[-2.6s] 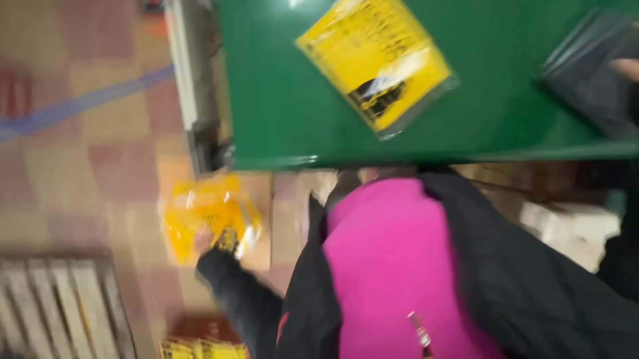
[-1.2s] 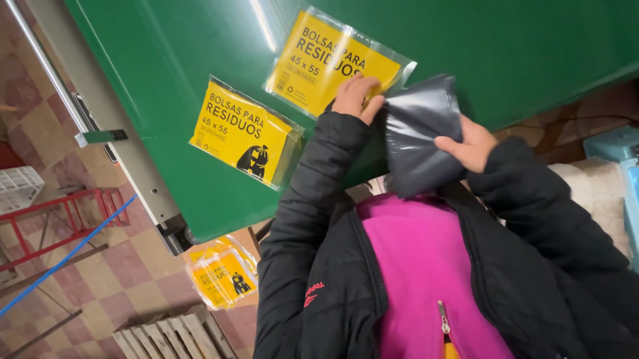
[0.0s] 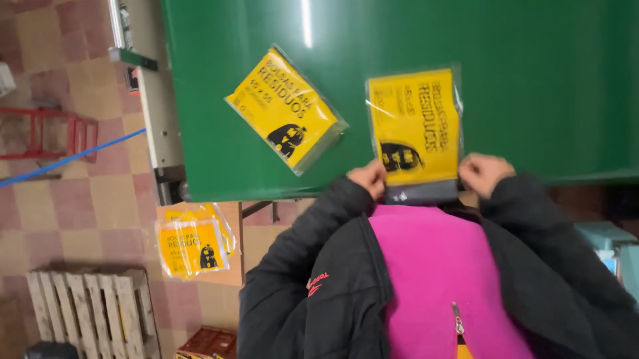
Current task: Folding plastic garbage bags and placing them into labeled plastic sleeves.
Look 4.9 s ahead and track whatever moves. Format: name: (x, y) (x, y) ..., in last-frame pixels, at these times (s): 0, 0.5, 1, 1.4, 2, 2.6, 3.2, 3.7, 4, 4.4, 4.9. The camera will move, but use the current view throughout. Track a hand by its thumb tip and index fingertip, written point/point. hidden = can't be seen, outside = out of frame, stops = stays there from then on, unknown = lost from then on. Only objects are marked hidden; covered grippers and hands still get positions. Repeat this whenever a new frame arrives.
yellow labeled plastic sleeve: (414, 128) (343, 86) (278, 112) (288, 106) (323, 142) outside (543, 328) (548, 305) (536, 297) (554, 305) (551, 307)
yellow packet of garbage bags: (285, 110) (285, 110) hidden hidden hidden hidden (532, 346) (538, 349) (541, 355) outside outside
left hand: (383, 180)/(382, 176) (268, 128)/(262, 108) (265, 141)/(262, 131) (313, 124)/(282, 78) (343, 186)/(336, 134) (533, 343)/(545, 337) (573, 312)/(570, 308) (602, 282)/(580, 266) (593, 275)/(572, 259) (616, 280)/(595, 264) (574, 301)/(593, 292)
right hand: (462, 168)/(463, 169) (421, 46)/(420, 66) (344, 111)/(350, 113) (350, 107)/(353, 110) (328, 206)/(335, 204) outside (570, 358)/(570, 350) outside outside outside outside

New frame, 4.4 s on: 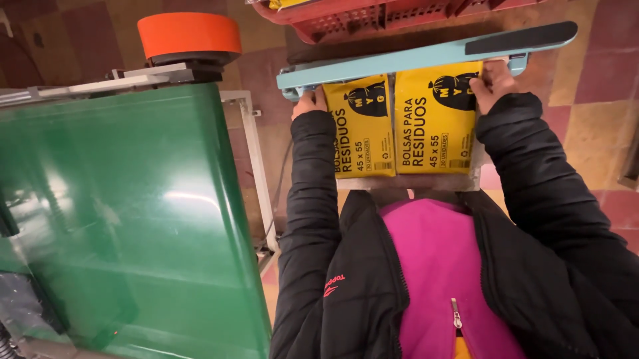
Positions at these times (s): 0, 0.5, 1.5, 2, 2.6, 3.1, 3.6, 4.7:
yellow labeled plastic sleeve: (359, 126) (363, 128) (357, 130) (354, 131) (356, 130) (357, 131) (361, 129) (315, 148)
yellow packet of garbage bags: (436, 120) (440, 123) (434, 127) (427, 127) (427, 127) (427, 127) (427, 127) (417, 135)
light blue heat sealer arm: (424, 57) (424, 57) (396, 69) (377, 70) (376, 70) (376, 71) (375, 72) (415, 60)
left hand: (319, 86)/(315, 94) (355, 108)/(344, 91) (432, 153)/(432, 112) (385, 191)/(369, 158) (379, 195)/(370, 174) (350, 131)/(313, 121) (350, 128)/(323, 125) (294, 169)/(281, 150)
right hand: (474, 79)/(481, 62) (416, 122)/(422, 88) (438, 54)/(451, 32) (436, 57)/(448, 37) (439, 56)/(448, 37) (440, 55)/(448, 37) (432, 57)/(442, 41) (431, 115)/(448, 95)

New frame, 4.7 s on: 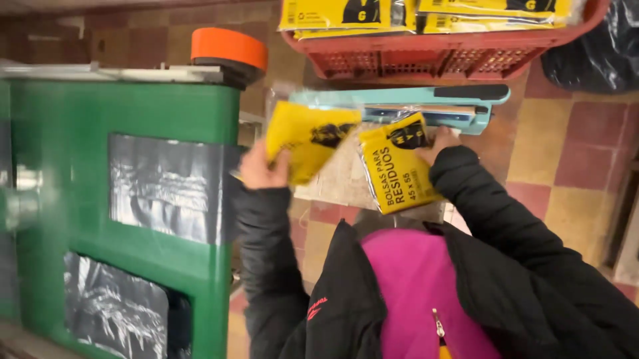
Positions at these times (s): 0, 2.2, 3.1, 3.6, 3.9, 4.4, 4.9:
yellow labeled plastic sleeve: (308, 135) outside hidden hidden hidden hidden hidden
stack of black garbage bags: (175, 187) (175, 187) (190, 194) (187, 197) (183, 186) (191, 177) (169, 185)
left hand: (287, 149)/(280, 130) (359, 32)/(347, 1) (220, 258)/(199, 243) (165, 216)/(139, 206) (141, 205)/(113, 201) (108, 193)/(106, 192) (102, 199)/(76, 205)

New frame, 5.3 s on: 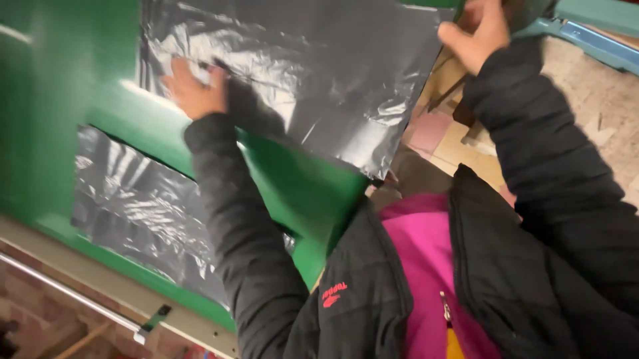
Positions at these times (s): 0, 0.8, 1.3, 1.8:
stack of black garbage bags: (295, 70) (285, 94) (269, 91) (259, 100)
left hand: (221, 78)/(187, 66) (347, 116)/(334, 78) (359, 166)/(354, 147) (239, 145)/(238, 144)
right hand: (437, 35)/(452, 14) (394, 101)/(392, 97) (390, 94)/(382, 74) (302, 26)/(289, 8)

